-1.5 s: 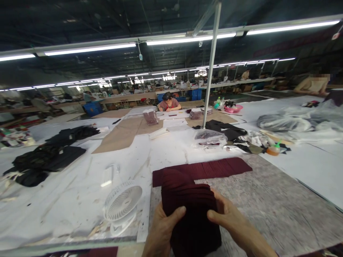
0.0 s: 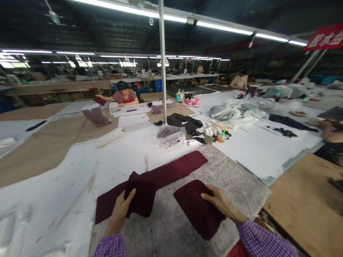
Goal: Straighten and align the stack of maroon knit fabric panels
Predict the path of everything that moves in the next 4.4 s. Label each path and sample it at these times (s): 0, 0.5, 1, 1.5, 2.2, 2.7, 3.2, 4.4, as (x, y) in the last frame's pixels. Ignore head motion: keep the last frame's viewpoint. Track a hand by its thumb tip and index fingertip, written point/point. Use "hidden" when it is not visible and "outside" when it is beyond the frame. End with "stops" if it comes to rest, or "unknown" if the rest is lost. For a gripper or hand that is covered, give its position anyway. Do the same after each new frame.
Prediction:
stack of maroon knit fabric panels: (141, 196) (148, 184) (149, 185) stops
fanned batch of maroon knit fabric panels: (199, 208) (212, 160) (200, 157) (199, 157) stops
left hand: (135, 188)/(137, 187) (146, 178)/(143, 182) stops
right hand: (201, 193)/(201, 195) (205, 146)/(208, 150) (192, 143)/(193, 146) (193, 142)/(194, 144) (194, 153)/(194, 152) (194, 153)/(193, 152) (194, 154)/(192, 151) (193, 154)/(190, 152)

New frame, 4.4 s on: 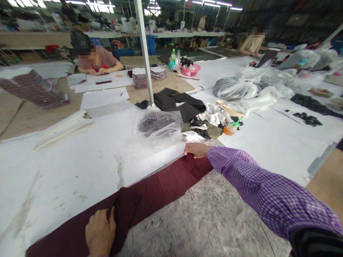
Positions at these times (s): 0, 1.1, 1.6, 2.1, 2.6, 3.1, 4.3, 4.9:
right hand: (192, 157)/(186, 154) (192, 157)/(191, 155) (195, 157)/(195, 151) unknown

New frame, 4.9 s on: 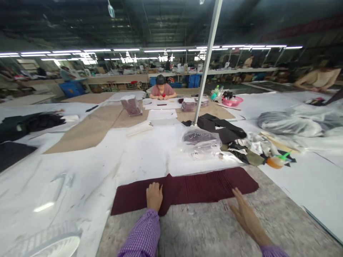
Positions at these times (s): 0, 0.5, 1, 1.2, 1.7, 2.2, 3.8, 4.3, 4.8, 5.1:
stack of maroon knit fabric panels: (165, 194) (161, 199) (141, 218) outside hidden hidden hidden hidden hidden hidden
left hand: (163, 187)/(159, 186) (160, 190)/(158, 186) (124, 218)/(134, 201) outside unknown

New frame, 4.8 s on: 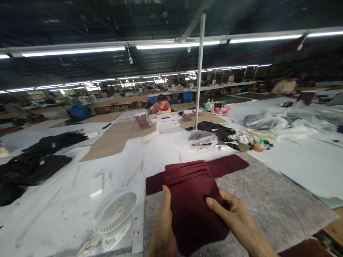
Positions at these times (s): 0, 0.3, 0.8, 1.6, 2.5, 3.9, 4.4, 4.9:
left hand: (173, 187)/(186, 176) (172, 186)/(189, 178) (169, 186)/(181, 176) (183, 193)/(177, 177) (190, 198)/(189, 184) (186, 196)/(191, 189) (185, 200)/(189, 194) (185, 197)/(188, 190)
right hand: (205, 198)/(210, 207) (208, 200)/(207, 206) (208, 199)/(206, 202) (205, 195)/(200, 196) (206, 194)/(205, 195) (211, 196)/(209, 185) (214, 196)/(211, 181) (215, 208)/(204, 193)

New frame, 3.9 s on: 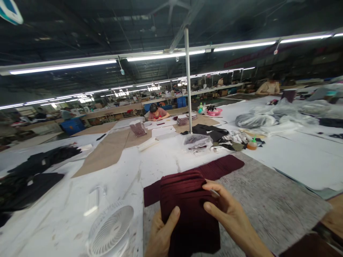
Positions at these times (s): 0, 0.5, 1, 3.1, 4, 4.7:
stack of maroon knit fabric panels: (189, 212) (188, 214) (189, 210) (188, 207) (187, 204) (234, 182)
left hand: (179, 203)/(185, 196) (178, 208)/(183, 201) (178, 205)/(182, 197) (180, 203)/(180, 192) (181, 197)/(178, 187) (175, 179)/(174, 179)
right hand: (204, 200)/(203, 190) (206, 201)/(204, 186) (206, 213)/(197, 199) (197, 203)/(193, 201) (198, 196)/(195, 195) (233, 171)/(231, 173)

